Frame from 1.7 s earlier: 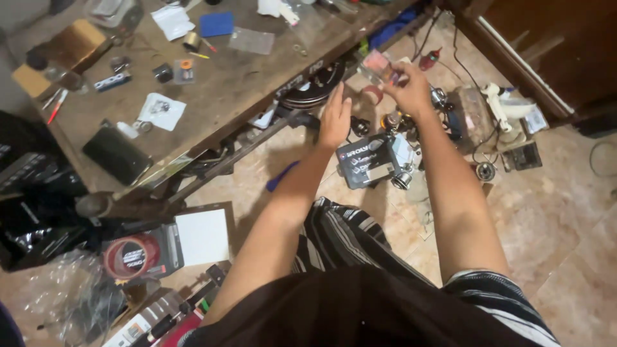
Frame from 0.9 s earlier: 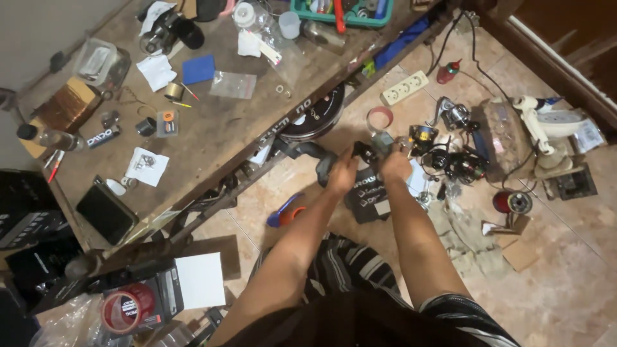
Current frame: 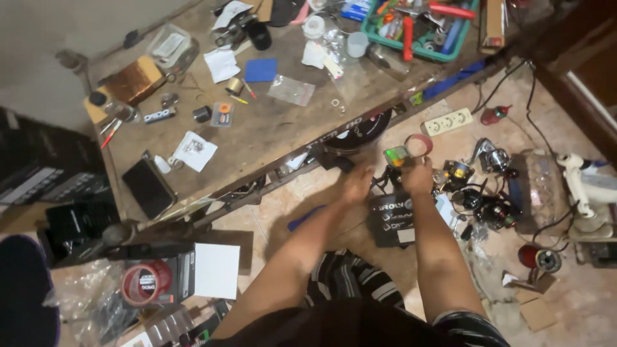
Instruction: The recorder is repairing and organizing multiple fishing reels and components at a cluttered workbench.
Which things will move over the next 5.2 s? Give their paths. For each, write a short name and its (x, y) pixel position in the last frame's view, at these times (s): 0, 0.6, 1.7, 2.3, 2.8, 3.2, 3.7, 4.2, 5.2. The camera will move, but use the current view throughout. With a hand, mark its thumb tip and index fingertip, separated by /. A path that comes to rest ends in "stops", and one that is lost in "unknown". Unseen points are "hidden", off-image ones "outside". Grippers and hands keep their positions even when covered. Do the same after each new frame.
small holographic box: (396, 155) hidden (378, 155) stops
white packet with small metal parts: (195, 150) (195, 150) (183, 164) (217, 143) (307, 136) (365, 171) (419, 217) (436, 226) (263, 189)
left hand: (371, 169)/(367, 160) (324, 174)/(322, 156) (186, 183)/(168, 170) (186, 171)/(171, 158) (262, 158)/(256, 138) (330, 184)/(329, 167) (399, 219)/(402, 203) (415, 228)/(415, 212) (251, 207)/(244, 193)
right hand: (404, 168)/(413, 158) (362, 153)/(362, 143) (196, 175)/(192, 158) (222, 152)/(224, 143) (311, 146)/(311, 144) (367, 180)/(367, 180) (417, 224)/(417, 221) (438, 234)/(438, 231) (268, 196)/(268, 192)

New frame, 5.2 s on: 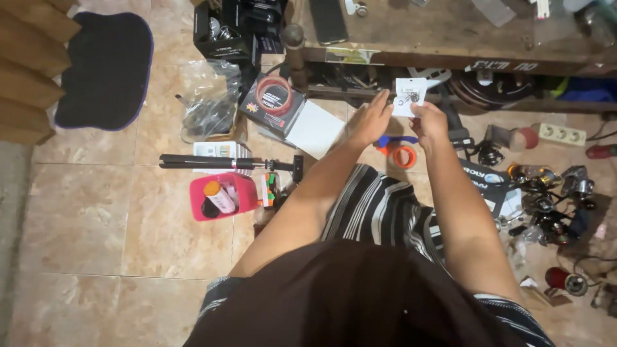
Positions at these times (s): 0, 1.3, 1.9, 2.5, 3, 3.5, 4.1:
white packet with small metal parts: (409, 96) (492, 136) (518, 213) (490, 267) (486, 261) hidden hidden
left hand: (392, 106)/(387, 89) (478, 140)/(482, 125) (512, 207)/(523, 196) (509, 255)/(514, 247) (512, 234)/(515, 223) (491, 159)/(495, 141) (416, 70)/(415, 50)
right hand: (412, 105)/(412, 102) (491, 146)/(491, 145) (516, 221)/(517, 217) (486, 274)/(484, 270) (508, 256)/(505, 252) (504, 176)/(505, 170) (430, 84)/(430, 75)

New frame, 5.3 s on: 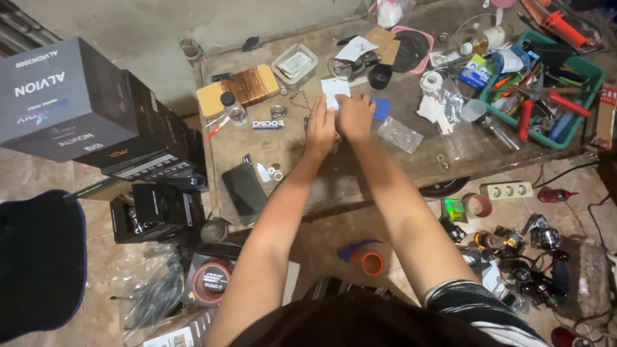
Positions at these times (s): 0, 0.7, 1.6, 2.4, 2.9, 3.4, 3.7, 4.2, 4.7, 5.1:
plain white packet: (335, 92) (340, 93) (365, 112) (492, 157) (564, 264) (531, 311) (522, 321) (509, 319) (489, 345) hidden
left hand: (331, 109)/(323, 95) (334, 111)/(323, 95) (362, 124)/(357, 117) (476, 162)/(476, 152) (540, 253)/(542, 237) (553, 300)/(557, 287) (545, 308)/(551, 293) (542, 292)/(540, 276) (486, 236)/(484, 217) (406, 189)/(400, 170)
right hand: (336, 110)/(337, 96) (355, 99)/(359, 84) (400, 127)/(402, 125) (495, 165)/(496, 158) (557, 270)/(557, 268) (532, 321)/(532, 321) (534, 332)/(531, 325) (530, 315)/(529, 313) (512, 263)/(514, 256) (446, 198)/(449, 190)

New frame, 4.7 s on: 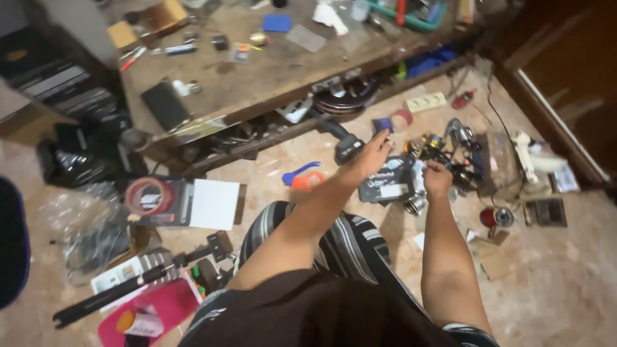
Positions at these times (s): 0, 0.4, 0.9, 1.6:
small gold spool: (257, 40) (257, 40) (257, 40) (245, 67)
left hand: (389, 143)/(388, 129) (313, 115)/(307, 102) (238, 86)/(230, 72) (210, 74)/(204, 60)
right hand: (425, 167)/(426, 162) (357, 123)/(359, 116) (267, 83)/(267, 72) (236, 69)/(231, 55)

